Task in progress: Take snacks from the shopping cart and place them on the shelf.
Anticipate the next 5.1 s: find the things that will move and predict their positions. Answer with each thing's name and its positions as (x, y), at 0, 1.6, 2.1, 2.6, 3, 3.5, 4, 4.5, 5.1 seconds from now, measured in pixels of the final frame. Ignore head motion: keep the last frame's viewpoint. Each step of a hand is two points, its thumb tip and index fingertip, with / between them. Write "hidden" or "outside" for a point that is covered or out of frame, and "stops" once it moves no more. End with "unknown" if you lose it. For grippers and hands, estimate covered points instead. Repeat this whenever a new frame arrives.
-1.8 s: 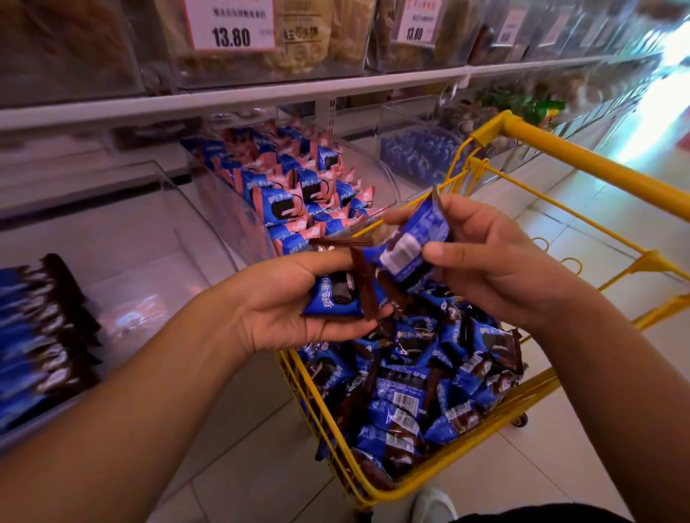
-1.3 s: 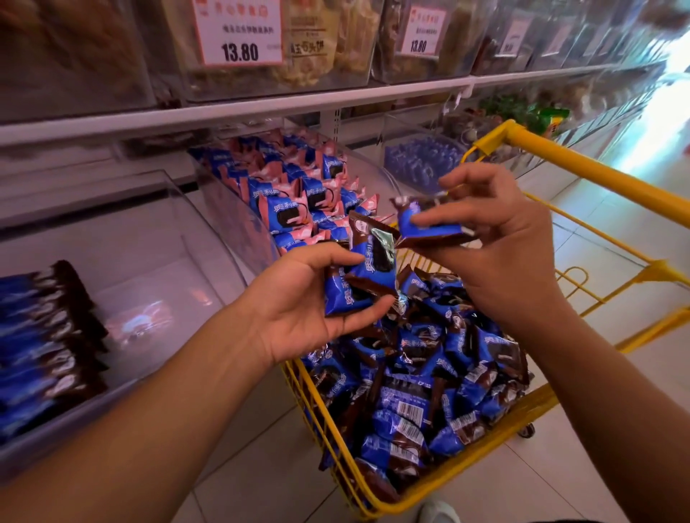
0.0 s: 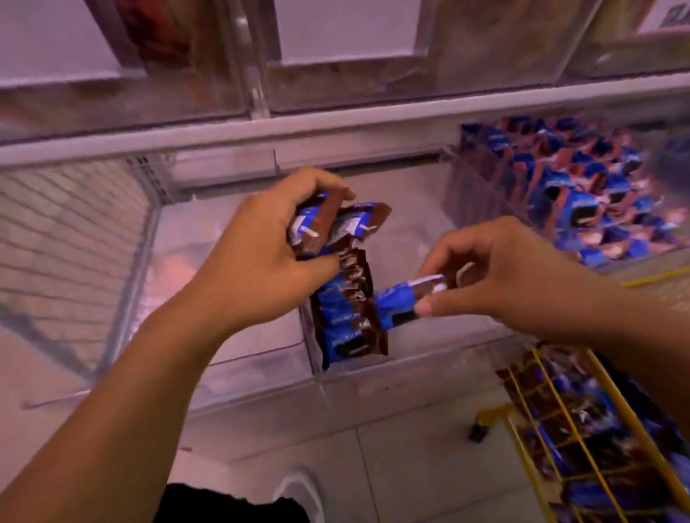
blue and brown Oreo packet: (408, 300) (366, 361) (369, 347) (368, 353) stops
blue and brown Oreo packet: (340, 223) hidden hidden (377, 259) (392, 220) (371, 223) (368, 227) (374, 229) (383, 233)
right hand: (416, 314)/(420, 290) (394, 367)/(396, 358) (395, 343)/(400, 343) (380, 343)/(370, 298) (409, 231)/(414, 227) (385, 210)/(394, 211) (383, 237)/(391, 234) (531, 237)/(523, 232) outside/(669, 419)

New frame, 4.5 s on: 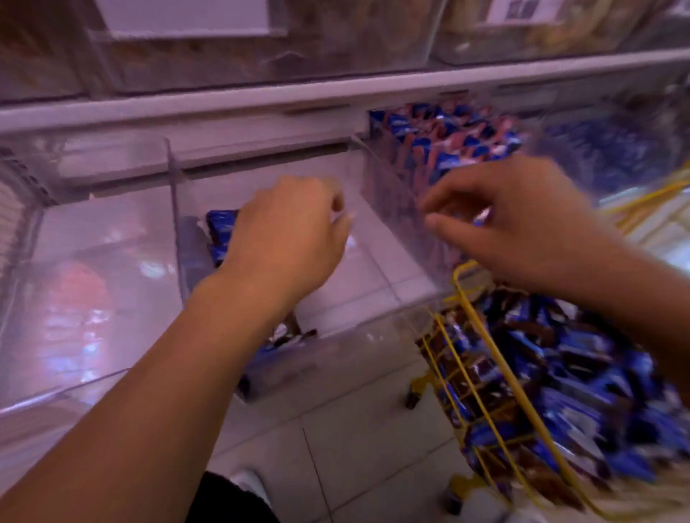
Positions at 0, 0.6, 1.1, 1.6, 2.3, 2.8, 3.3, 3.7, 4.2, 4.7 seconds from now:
blue and brown Oreo packets: hidden hidden (556, 297) (543, 295) (541, 279) (536, 278) (557, 307) (526, 286) (539, 264) (399, 245)
blue and brown Oreo packets: hidden hidden hidden (632, 363) outside (645, 283) (655, 261) (592, 266) (579, 257) (414, 262)
left hand: (353, 210)/(338, 213) (511, 397)/(532, 333) (588, 323)/(561, 315) (573, 286)/(572, 272) (585, 273)/(576, 254) (618, 241)/(596, 267) (638, 317)/(611, 271) (568, 257)/(597, 242) (631, 278)/(579, 217) (419, 266)/(413, 189)
right hand: (427, 222)/(423, 217) (588, 474)/(560, 372) (556, 446)/(579, 398) (654, 354)/(654, 358) outside (661, 306)/(626, 267) (663, 245)/(652, 247) (615, 292)/(662, 196) (620, 293)/(654, 191) (417, 303)/(404, 208)

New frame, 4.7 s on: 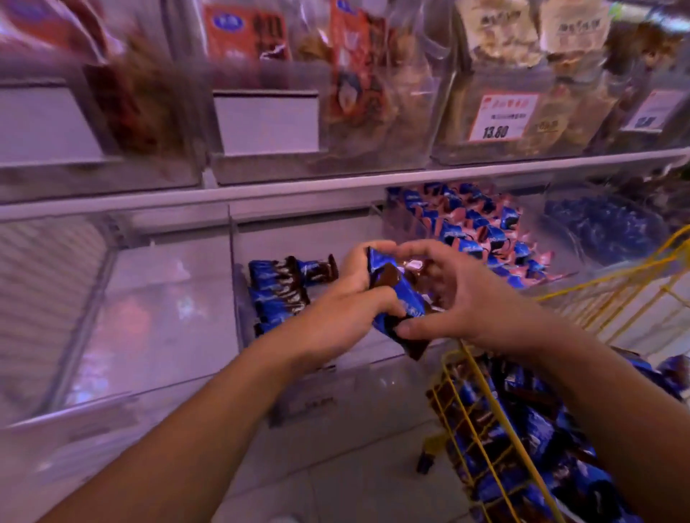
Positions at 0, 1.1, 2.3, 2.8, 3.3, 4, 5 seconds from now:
blue and brown Oreo packets: (394, 293) (322, 276) (315, 282) stops
blue and brown Oreo packets: (403, 307) (325, 291) (323, 298) stops
blue and brown Oreo packets: hidden hidden hidden hidden (559, 372) (560, 357) (561, 357)
blue and brown Oreo packet: hidden hidden hidden hidden (610, 419) (627, 359) (621, 361)
left hand: (401, 307)/(400, 250) (294, 354)/(278, 305) (572, 361)/(538, 345) (527, 453)/(540, 413) (551, 357)/(553, 350) (549, 362)/(559, 316) (576, 353)/(585, 324)
right hand: (399, 337)/(393, 264) (333, 305)/(338, 248) (568, 425)/(562, 377) (620, 489)/(577, 406) (608, 404)/(622, 401) (642, 354)/(648, 359) (601, 332)/(588, 336)

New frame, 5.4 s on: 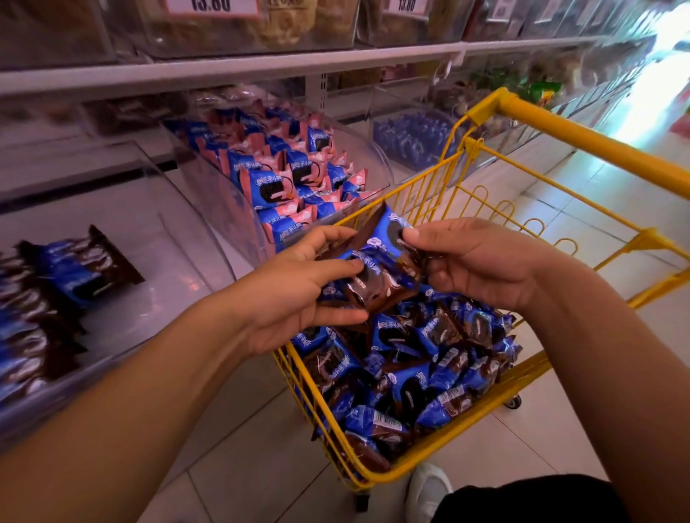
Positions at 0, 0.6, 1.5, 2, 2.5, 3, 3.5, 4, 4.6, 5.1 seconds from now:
blue and brown Oreo packets: (364, 280) (334, 253) (73, 233) (96, 278) (92, 295) stops
blue and brown Oreo packet: (395, 239) (370, 255) (72, 270) (100, 297) (106, 318) stops
blue and brown Oreo packets: hidden hidden hidden hidden hidden hidden hidden (356, 275) (342, 275) (353, 280)
blue and brown Oreo packet: hidden hidden hidden hidden hidden hidden hidden (406, 301) (384, 252) (404, 278)
left hand: (365, 263)/(367, 235) (328, 210)/(346, 222) outside (65, 350)/(44, 305) (62, 315)/(46, 319) (380, 340)/(368, 292) (343, 362)/(344, 346) (362, 251)/(354, 250) (370, 234)/(369, 241) (371, 276)/(356, 262)
right hand: (409, 238)/(392, 246) (393, 259)/(385, 239) (95, 320)/(90, 227) (109, 322)/(104, 253) (83, 302)/(70, 219) (410, 386)/(390, 291) (400, 384)/(396, 346) (414, 290)/(434, 302) (398, 226)/(408, 251) (404, 259)/(400, 277)

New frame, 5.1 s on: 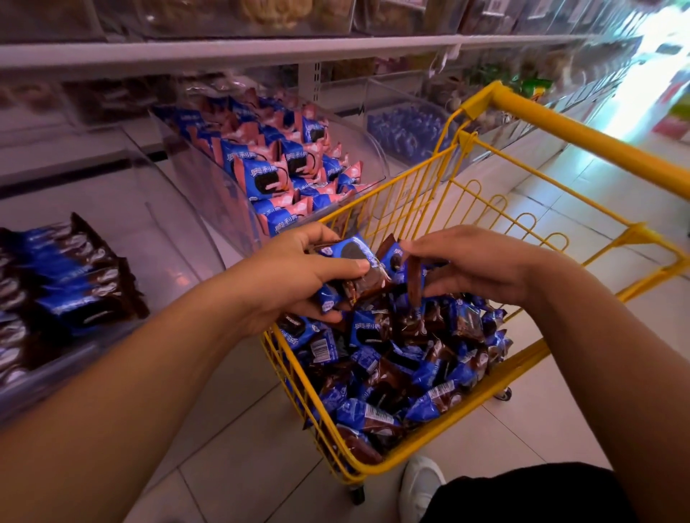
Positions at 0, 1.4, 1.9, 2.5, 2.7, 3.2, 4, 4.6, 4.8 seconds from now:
blue and brown Oreo packets: (350, 272) (310, 225) (272, 203) (18, 227) (50, 242) (95, 299) (89, 310) (96, 308) (96, 308)
blue and brown Oreo packet: (401, 270) (365, 214) (293, 234) (23, 269) (61, 276) (106, 332) (93, 346) (99, 334) (99, 334)
left hand: (369, 267)/(353, 253) (331, 256)/(326, 192) (300, 258)/(271, 175) outside outside (38, 306)/(31, 309) (78, 335)/(61, 306) (97, 293)/(55, 296) (170, 204)/(139, 238)
right hand: (402, 250)/(397, 269) (373, 218)/(352, 204) (301, 263)/(312, 211) (30, 285)/(14, 220) (65, 289)/(46, 241) (103, 341)/(82, 290) (99, 351)/(63, 301) (112, 309)/(108, 270) (167, 189)/(194, 193)

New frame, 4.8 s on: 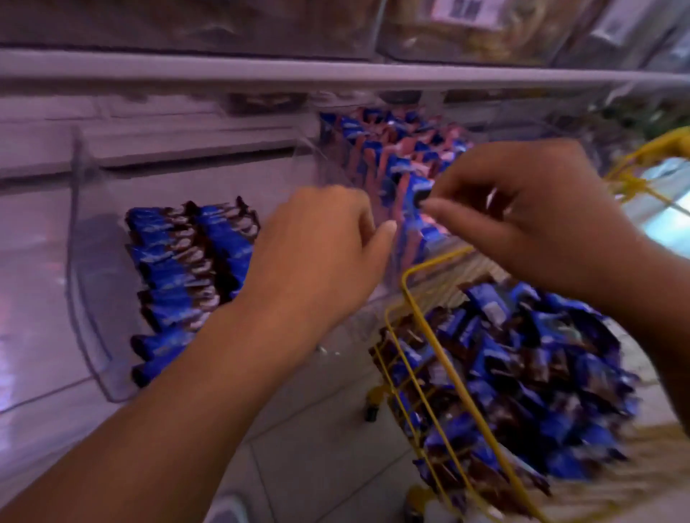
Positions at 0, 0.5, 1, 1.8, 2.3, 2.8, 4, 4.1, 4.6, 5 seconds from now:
blue and brown Oreo packet: hidden (493, 311) (493, 311) (514, 321) (533, 324) (508, 265) (524, 265) (521, 257) (481, 231) (259, 208)
blue and brown Oreo packet: hidden hidden hidden (558, 372) (551, 425) outside (649, 222) (617, 242) (569, 230) (466, 249)
left hand: (402, 221)/(366, 247) (485, 407)/(469, 332) (455, 401)/(461, 317) (485, 381)/(517, 355) (540, 340)/(570, 321) (539, 270)/(540, 260) (545, 277)/(553, 246) (550, 274)/(558, 239) (562, 272)/(530, 211) (274, 223)/(271, 187)
right hand: (423, 210)/(433, 216) (570, 377)/(567, 292) (584, 376)/(567, 336) (574, 403)/(582, 373) (562, 446)/(531, 407) outside/(658, 305) (628, 253)/(649, 207) (608, 260)/(626, 215) (561, 261)/(591, 184) (459, 286)/(461, 195)

